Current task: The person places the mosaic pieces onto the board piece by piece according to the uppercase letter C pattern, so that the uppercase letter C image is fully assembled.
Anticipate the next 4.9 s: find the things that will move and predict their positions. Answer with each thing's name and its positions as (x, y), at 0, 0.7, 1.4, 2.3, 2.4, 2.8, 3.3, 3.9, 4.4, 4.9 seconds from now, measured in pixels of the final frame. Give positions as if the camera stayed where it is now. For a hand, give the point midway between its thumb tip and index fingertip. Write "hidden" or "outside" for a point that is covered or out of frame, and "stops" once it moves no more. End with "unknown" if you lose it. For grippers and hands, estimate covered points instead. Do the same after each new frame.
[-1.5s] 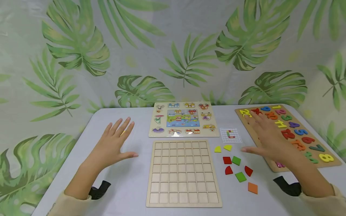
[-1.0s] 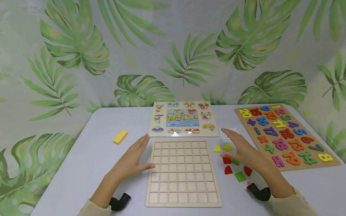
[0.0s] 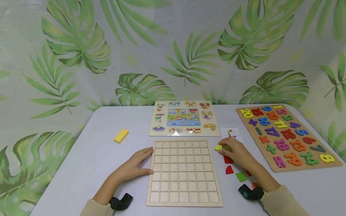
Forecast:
yellow quarter-circle tile: (218, 148) (190, 136) (174, 150) stops
red square tile: (228, 160) (228, 160) (228, 160) (228, 160) (228, 160) (228, 160) (227, 159) (227, 157) (223, 152) (191, 143)
right hand: (219, 147) (192, 136) (176, 149) (176, 151) (176, 151) (182, 144) (213, 147) (227, 157) (224, 153) (194, 143)

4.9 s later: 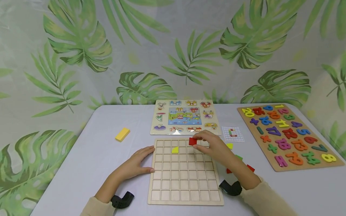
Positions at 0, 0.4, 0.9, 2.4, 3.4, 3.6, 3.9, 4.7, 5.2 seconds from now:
red square tile: (192, 142) (183, 147) (183, 150) stops
yellow quarter-circle tile: (230, 146) (230, 146) (230, 146) (229, 146) (225, 146) (217, 142) (200, 138) (190, 150) (189, 150)
right hand: (195, 142) (185, 147) (185, 149) (226, 146) (224, 146) (217, 142) (200, 138) (191, 149) (192, 148)

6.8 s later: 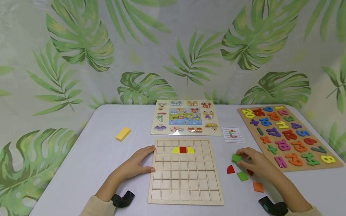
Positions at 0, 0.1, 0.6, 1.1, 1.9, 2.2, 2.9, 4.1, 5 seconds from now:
green square tile: (236, 157) (234, 155) (200, 146) (177, 152) (175, 157) stops
green square tile: (243, 176) (243, 176) (243, 176) (243, 176) (243, 176) (243, 176) (243, 176) (231, 171) (181, 166)
right hand: (236, 157) (234, 156) (202, 147) (179, 152) (179, 156) (179, 155) (224, 157) (230, 170) (181, 167)

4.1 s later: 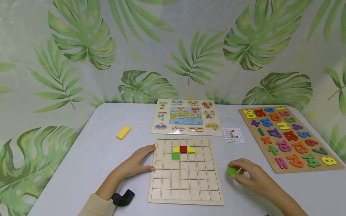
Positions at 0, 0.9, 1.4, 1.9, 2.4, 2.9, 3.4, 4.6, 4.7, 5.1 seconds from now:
green square tile: (232, 171) (182, 166) (177, 164) stops
red quarter-circle tile: (231, 169) (231, 169) (231, 169) (231, 169) (231, 169) (231, 169) (228, 169) (184, 172) (181, 174) (176, 173)
right hand: (231, 170) (182, 167) (178, 164) (178, 165) (200, 161) (224, 166) (226, 166) (187, 173) (184, 174) (178, 173)

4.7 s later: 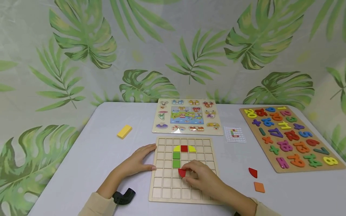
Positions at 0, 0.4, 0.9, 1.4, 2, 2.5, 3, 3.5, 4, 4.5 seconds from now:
orange square tile: (259, 187) (259, 187) (259, 187) (259, 187) (259, 187) (258, 186) (238, 177) (202, 172) (187, 172) (185, 173)
right hand: (184, 173) (179, 172) (179, 172) (204, 166) (248, 178) (256, 186) (236, 176) (201, 172) (187, 173) (187, 173)

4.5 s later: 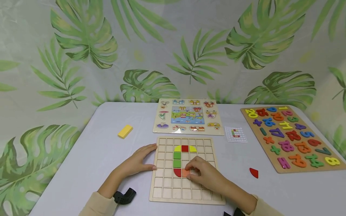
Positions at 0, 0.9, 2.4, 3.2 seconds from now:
red quarter-circle tile: (254, 173) (254, 173) (233, 168) (196, 173)
right hand: (188, 173) (243, 167) (232, 168) (197, 172)

